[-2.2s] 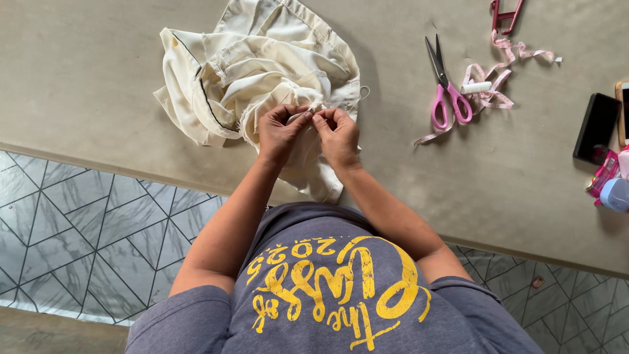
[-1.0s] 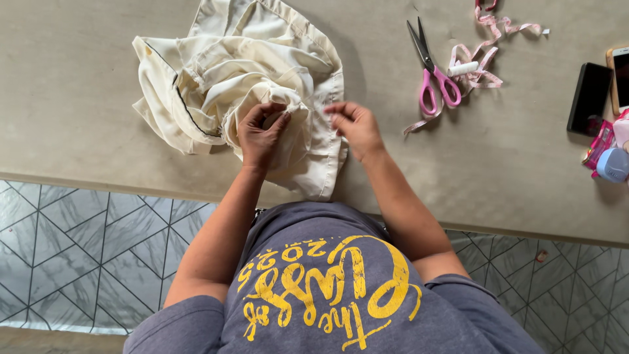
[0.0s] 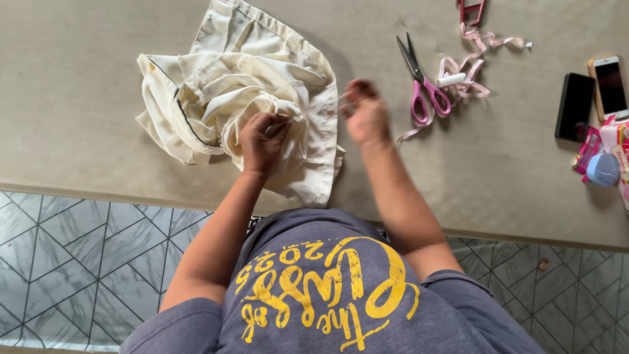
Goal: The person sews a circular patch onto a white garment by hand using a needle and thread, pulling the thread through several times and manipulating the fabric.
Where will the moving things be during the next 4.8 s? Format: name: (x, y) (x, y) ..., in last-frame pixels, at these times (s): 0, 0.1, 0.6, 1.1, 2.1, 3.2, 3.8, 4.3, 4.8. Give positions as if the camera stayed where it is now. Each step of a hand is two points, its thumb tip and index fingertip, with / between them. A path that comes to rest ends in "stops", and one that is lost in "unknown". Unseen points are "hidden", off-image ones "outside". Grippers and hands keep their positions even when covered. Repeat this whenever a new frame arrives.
white garment with round patch: (246, 98) (244, 100) (244, 103) (250, 98) (303, 112) stops
pink-handled scissors: (421, 80) (421, 80) (421, 80) (421, 80) (430, 88) (340, 149) (331, 126) (369, 125) (412, 132)
needle with white thread: (339, 98) (355, 93) (441, 100) (445, 107) hidden outside (281, 4) outside hidden
left hand: (287, 125)/(283, 120) (286, 125)/(282, 120) (287, 121)/(283, 112) (284, 119)/(280, 114) outside outside outside outside (271, 78)/(261, 97)
right hand: (356, 86)/(360, 83) (401, 74)/(404, 69) (595, 61)/(591, 64) (581, 75)/(580, 79) (417, 107)/(432, 96) (364, 155)/(326, 145) (340, 133)/(304, 139) (363, 137)/(335, 134) (399, 142)/(413, 139)

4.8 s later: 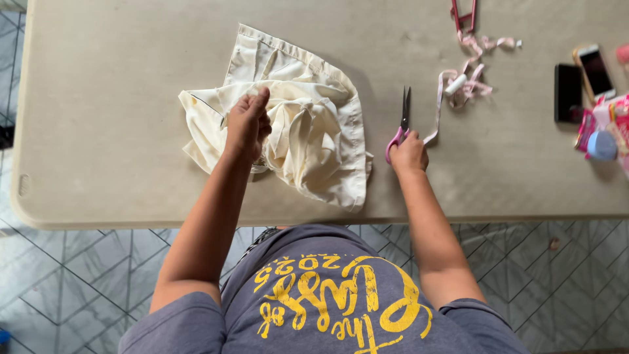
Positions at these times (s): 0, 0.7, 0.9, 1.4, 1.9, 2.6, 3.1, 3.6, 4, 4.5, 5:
white garment with round patch: (285, 120) (259, 117) (244, 123) (205, 167) (197, 192) (195, 172) (225, 160) (222, 178) (201, 174) (169, 159) (101, 131)
left hand: (260, 90)/(252, 109) (245, 97)/(239, 102) (172, 91)/(188, 99) (147, 188)/(114, 197) (214, 139)/(185, 145) (275, 120)/(271, 99) (214, 87)/(183, 86) (183, 148)/(151, 161) (223, 162)/(166, 165) (231, 160)/(196, 167) (235, 160)/(185, 159)
right hand: (395, 141)/(409, 136) (338, 94)/(345, 92) (299, 80)/(291, 71) (281, 134)/(280, 118) (335, 74)/(339, 78) (292, 190)/(274, 172) (310, 165)/(301, 155) (346, 114)/(354, 90) (247, 111)/(228, 96) (221, 93)/(223, 74) (219, 66)/(229, 64)

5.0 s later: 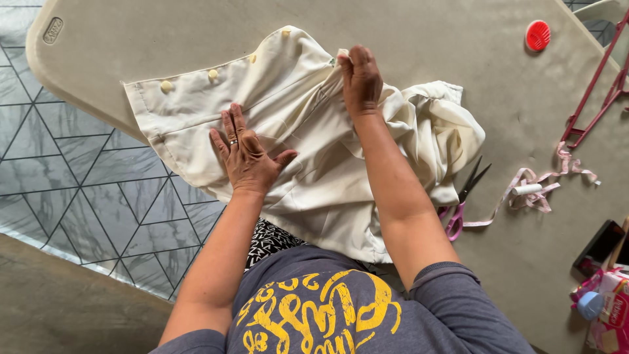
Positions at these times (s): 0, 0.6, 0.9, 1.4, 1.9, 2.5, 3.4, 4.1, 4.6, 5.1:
white garment with round patch: (310, 148) (309, 149) (307, 149) (325, 151) (314, 160) (324, 168) (298, 145) (294, 135) (303, 144) (310, 149)
left hand: (299, 153)/(250, 122) (293, 151)/(247, 132) (294, 153)/(246, 132) (309, 141)/(261, 117) (424, 174)/(410, 157) (319, 117)/(301, 119) (354, 145)/(338, 141) (364, 215)/(375, 209) (352, 264)/(382, 240) (371, 243)/(375, 220)
right hand: (341, 54)/(350, 59) (367, 98)/(378, 100) (378, 84)/(387, 89) (447, 121)/(467, 117) (426, 182)/(444, 183) (437, 185)/(438, 175) (441, 116)/(434, 110) (457, 93)/(458, 99) (431, 56)/(439, 57) unknown

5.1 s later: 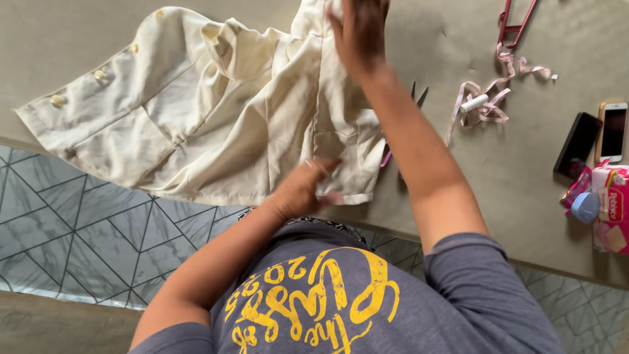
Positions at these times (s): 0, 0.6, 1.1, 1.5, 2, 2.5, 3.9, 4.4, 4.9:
white garment with round patch: (244, 128) (255, 133) (354, 82) (381, 114) (374, 120) (384, 147) (367, 151) stops
needle with white thread: hidden hidden hidden hidden hidden hidden (339, 127) (357, 123) (406, 124)
left hand: (333, 199)/(327, 175) (250, 61)/(216, 35) outside (369, 168)/(370, 147) (316, 104)/(298, 69) (339, 161)/(329, 160) (276, 72)/(282, 75) (259, 78)/(262, 71) (399, 129)/(398, 122)

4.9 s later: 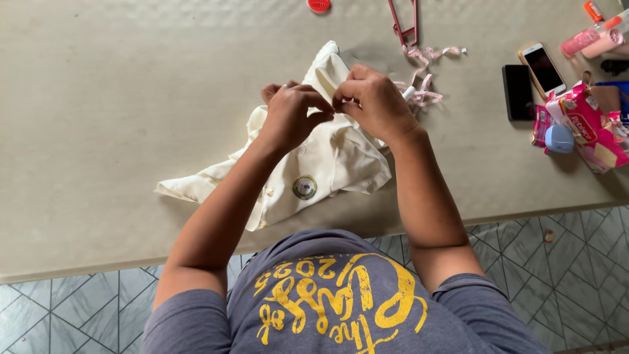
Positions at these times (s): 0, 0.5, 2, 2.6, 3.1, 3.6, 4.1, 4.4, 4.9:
needle with white thread: (333, 111) (298, 136) (295, 145) (294, 148) (280, 146) (279, 145) (279, 147) (286, 143) (287, 144)
left hand: (331, 118)/(327, 112) (240, 89)/(245, 90) (276, 137)/(274, 143) (268, 142)/(267, 147) (269, 136)/(267, 141) (264, 135)/(264, 140) (263, 139)/(262, 145) (283, 154)/(281, 156) (276, 138)/(274, 143)
right hand: (341, 107)/(338, 101) (318, 131)/(315, 135) (312, 142)/(312, 144) (315, 138)/(315, 143) (289, 151)/(286, 144) (297, 150)/(293, 151) (300, 146)/(294, 150) (293, 134)/(291, 132) (292, 143)/(303, 145)

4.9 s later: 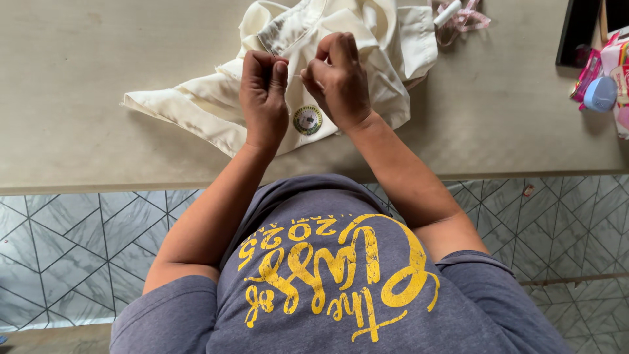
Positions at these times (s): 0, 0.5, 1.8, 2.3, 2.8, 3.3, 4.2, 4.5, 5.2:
white garment with round patch: (300, 79) (300, 79) (300, 79) (300, 79) (320, 84) (382, 23) (304, 65) (302, 71) (309, 72)
needle with white thread: (296, 71) (293, 83) (337, 35) (344, 53) hidden hidden (447, 100) (458, 118) hidden
left hand: (282, 61)/(279, 68) (276, 60)/(274, 68) (257, 35)/(255, 43) (344, 64)/(341, 59) (325, 55)/(314, 4) (305, 4)/outside (231, 110)/(246, 105) (251, 103)/(260, 101) (265, 101)/(274, 102)
right hand: (302, 70)/(316, 76) (298, 96)/(323, 89) (418, 34)/(421, 37) (349, 54)/(351, 50) (353, 132)/(355, 137) outside (479, 71)/(470, 66) (563, 89)/(554, 81) (303, 108)/(298, 105)

